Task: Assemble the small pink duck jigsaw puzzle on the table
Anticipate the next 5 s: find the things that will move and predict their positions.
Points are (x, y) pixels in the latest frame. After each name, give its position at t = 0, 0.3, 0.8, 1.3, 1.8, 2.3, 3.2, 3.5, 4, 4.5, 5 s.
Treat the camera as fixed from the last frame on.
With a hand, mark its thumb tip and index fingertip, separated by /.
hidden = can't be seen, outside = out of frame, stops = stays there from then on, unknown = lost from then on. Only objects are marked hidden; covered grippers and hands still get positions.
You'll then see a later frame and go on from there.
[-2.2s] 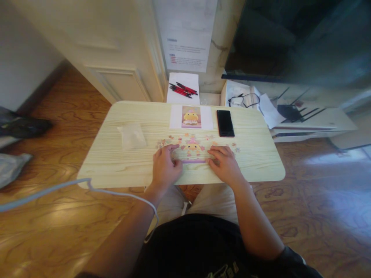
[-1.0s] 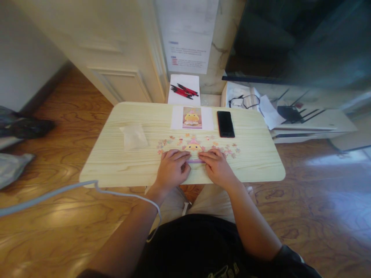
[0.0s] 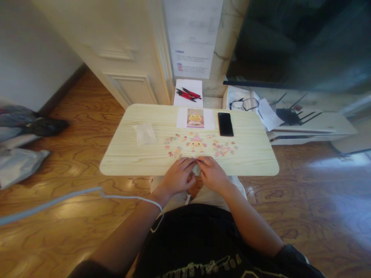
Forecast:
small yellow and pink puzzle piece: hidden hidden hidden hidden hidden (189, 133) (203, 141) (201, 144) stops
left hand: (193, 175)/(200, 164) (195, 178)/(201, 167) (179, 156)/(179, 141) (195, 161)/(196, 146) (191, 153)/(192, 143) (182, 154)/(184, 150) (191, 159)/(195, 152) (189, 156)/(191, 152) (192, 155)/(194, 144) stops
right hand: (203, 170)/(194, 163) (203, 173)/(194, 165) (218, 159)/(212, 151) (198, 155)/(195, 142) (198, 142)/(195, 138) (191, 133)/(190, 132) (205, 142)/(203, 140) (202, 145)/(201, 145) (204, 147)/(203, 147) (204, 145)/(202, 145) (207, 148)/(206, 147)

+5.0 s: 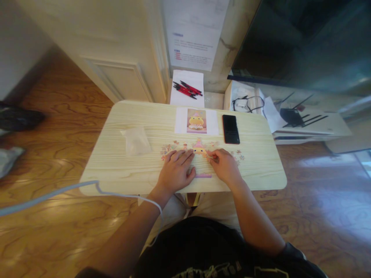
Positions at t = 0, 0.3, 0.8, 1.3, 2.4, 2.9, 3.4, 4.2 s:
right hand: (210, 159)/(210, 157) (211, 157)/(210, 156) (208, 159)/(207, 158) (210, 160)/(208, 158) (206, 158)/(203, 153) (205, 158)/(203, 154) (205, 157)/(205, 155) (204, 159)/(205, 157)

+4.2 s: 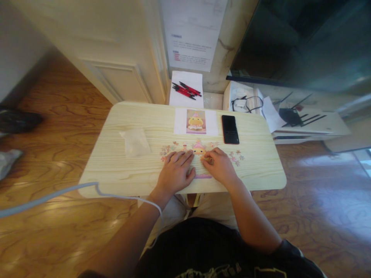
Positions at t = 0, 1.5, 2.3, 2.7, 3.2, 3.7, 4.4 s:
left hand: (194, 168)/(197, 156) (168, 169)/(167, 162) (196, 173)/(195, 173) (196, 176)/(197, 171) (196, 174)/(196, 172) (195, 174)/(195, 172) (197, 175)/(198, 167)
right hand: (204, 159)/(204, 158) (218, 170)/(214, 168) (236, 168)/(231, 166) (243, 164)/(240, 162) (231, 153)/(225, 150) (240, 150)/(234, 148) (234, 163)/(233, 161)

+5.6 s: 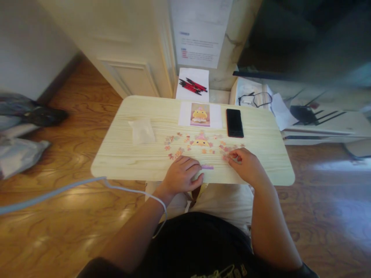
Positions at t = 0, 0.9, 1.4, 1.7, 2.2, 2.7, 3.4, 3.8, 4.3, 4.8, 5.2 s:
small purple puzzle piece: (227, 157) (213, 163) (212, 167) (211, 165) (209, 165) (209, 165) (208, 165) (210, 165) (210, 166) hidden hidden
left hand: (202, 175)/(201, 171) (202, 176)/(201, 173) (199, 184)/(197, 184) (199, 184)/(199, 183) (200, 181)/(198, 181) (200, 181)/(198, 181) (200, 181)/(199, 180) (201, 181)/(200, 178) (201, 182)/(200, 179) (193, 181)/(193, 181) (167, 155)/(167, 150)
right hand: (229, 159)/(229, 156) (214, 164)/(212, 162) (215, 168)/(214, 168) (213, 167)/(212, 167) (212, 167)/(209, 166) (211, 167)/(210, 166) (211, 168)/(209, 166) (212, 168)/(210, 165) (211, 169)/(209, 166) (189, 140)/(186, 140) (187, 140)/(185, 141)

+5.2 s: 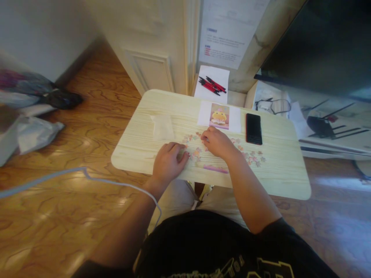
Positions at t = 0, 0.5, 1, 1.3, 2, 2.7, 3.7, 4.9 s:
small pink patterned puzzle piece: (202, 137) (208, 144) (222, 153) (223, 155) (220, 154) stops
small pink and cream puzzle piece: hidden (187, 145) (195, 146) (214, 153) stops
left hand: (186, 154)/(186, 148) (185, 148)/(187, 146) (197, 150)/(197, 147) (217, 157)/(217, 156) (211, 165)/(216, 160) (209, 167)/(218, 162) (208, 168)/(217, 164) (210, 168)/(219, 161)
right hand: (205, 140)/(203, 141) (211, 147)/(209, 148) (227, 156)/(223, 156) (230, 159)/(224, 159) (226, 156)/(220, 155) (225, 158)/(219, 159) (224, 157)/(220, 158) (257, 159)/(253, 156)

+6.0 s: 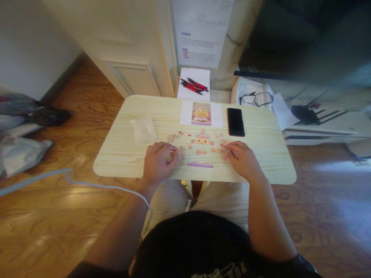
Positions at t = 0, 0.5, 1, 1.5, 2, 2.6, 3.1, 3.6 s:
left hand: (177, 153)/(177, 152) (181, 163)/(180, 149) (203, 171)/(206, 156) (212, 163)/(211, 153) (207, 164)/(209, 160) (206, 167)/(209, 161) stops
right hand: (231, 152)/(223, 147) (213, 159)/(207, 152) (226, 161)/(221, 154) (248, 159)/(243, 154) (237, 161)/(232, 158) (237, 157)/(232, 153) (253, 154)/(249, 150) (248, 155)/(246, 151)

